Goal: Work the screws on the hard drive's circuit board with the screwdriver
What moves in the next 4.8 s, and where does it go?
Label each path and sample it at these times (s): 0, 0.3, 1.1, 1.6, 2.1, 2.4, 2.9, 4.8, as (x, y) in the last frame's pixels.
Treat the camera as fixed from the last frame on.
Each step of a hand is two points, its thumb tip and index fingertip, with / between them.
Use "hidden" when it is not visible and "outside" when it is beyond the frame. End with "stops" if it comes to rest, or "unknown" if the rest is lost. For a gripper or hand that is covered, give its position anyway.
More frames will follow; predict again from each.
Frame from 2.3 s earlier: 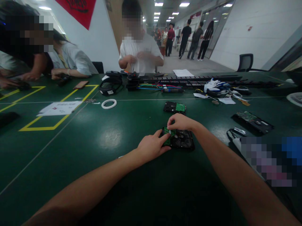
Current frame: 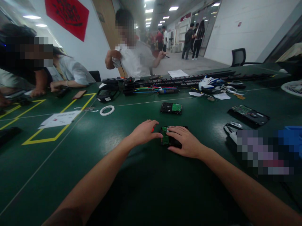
green circuit board: (166, 135) (166, 135) (168, 134) (168, 137) (168, 138) (167, 138) (167, 138) (144, 142)
red and black screwdriver: (153, 130) (154, 131) (157, 132) (157, 133) (157, 133) (158, 134) (158, 134) (123, 145)
left hand: (163, 135)/(159, 123) (163, 135)/(161, 124) (165, 134)/(165, 125) (166, 135)/(166, 127) (167, 137)/(166, 130) (168, 138)/(166, 130) (167, 138)/(162, 131) (144, 137)/(143, 134)
right hand: (171, 147)/(167, 133) (171, 145)/(169, 128) (184, 129)/(181, 130) (178, 130)/(175, 129) (176, 131)/(174, 130) (177, 130)/(175, 130) (174, 132)/(174, 130) unknown

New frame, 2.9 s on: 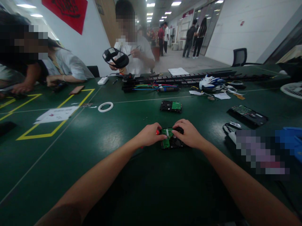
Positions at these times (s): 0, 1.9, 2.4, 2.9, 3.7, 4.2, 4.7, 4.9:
black hard drive: (176, 140) hidden (174, 141) (179, 144) (162, 130) (176, 139) stops
green circuit board: (167, 137) (143, 140) (142, 135) (147, 137) (146, 134) (161, 133) (167, 137) (167, 137)
red and black screwdriver: (158, 132) (121, 143) (120, 142) (125, 143) (124, 140) (140, 140) (146, 143) (146, 143)
left hand: (167, 136)/(162, 129) (144, 135)/(143, 131) (143, 130)/(141, 130) (146, 131)/(146, 130) (145, 128)/(144, 128) (160, 128)/(158, 128) (166, 129)/(165, 129) (167, 128)/(165, 129)

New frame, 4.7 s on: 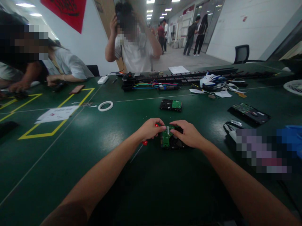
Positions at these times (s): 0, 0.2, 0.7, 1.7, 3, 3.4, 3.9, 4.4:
red and black screwdriver: (146, 142) (146, 142) (147, 143) hidden (127, 141) stops
left hand: (166, 128)/(164, 127) (166, 127)/(165, 128) (168, 128)/(167, 129) (159, 129)/(159, 130) (160, 151)/(162, 151) (161, 152)/(160, 150) (159, 146)/(160, 143) (161, 145)/(160, 142)
right hand: (172, 130)/(169, 125) (173, 128)/(170, 125) (171, 126)/(169, 126) (173, 124)/(172, 125) (172, 131)/(172, 128) (175, 126)/(174, 125) (170, 118)/(170, 118) (174, 122)/(173, 123)

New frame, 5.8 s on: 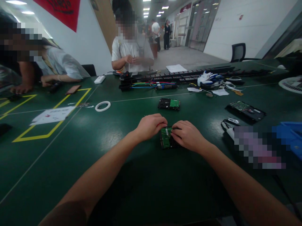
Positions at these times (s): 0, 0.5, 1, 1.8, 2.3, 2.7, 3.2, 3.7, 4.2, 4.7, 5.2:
red and black screwdriver: (132, 137) (143, 130) (162, 119) (187, 111) (186, 111) (184, 112) (178, 110) stops
left hand: (165, 125)/(166, 126) (165, 124)/(166, 124) (180, 112)/(176, 114) (152, 122)/(153, 122) (165, 138)/(167, 130) (168, 153)/(170, 134) (168, 151)/(169, 133) stops
right hand: (172, 134)/(171, 134) (173, 130)/(172, 130) (156, 140)/(155, 134) (181, 117)/(200, 94) (181, 119)/(199, 95) (180, 119)/(198, 93) (178, 110)/(184, 93) (179, 114)/(189, 93) (182, 114)/(190, 92) (180, 115)/(188, 93) (180, 115)/(189, 94)

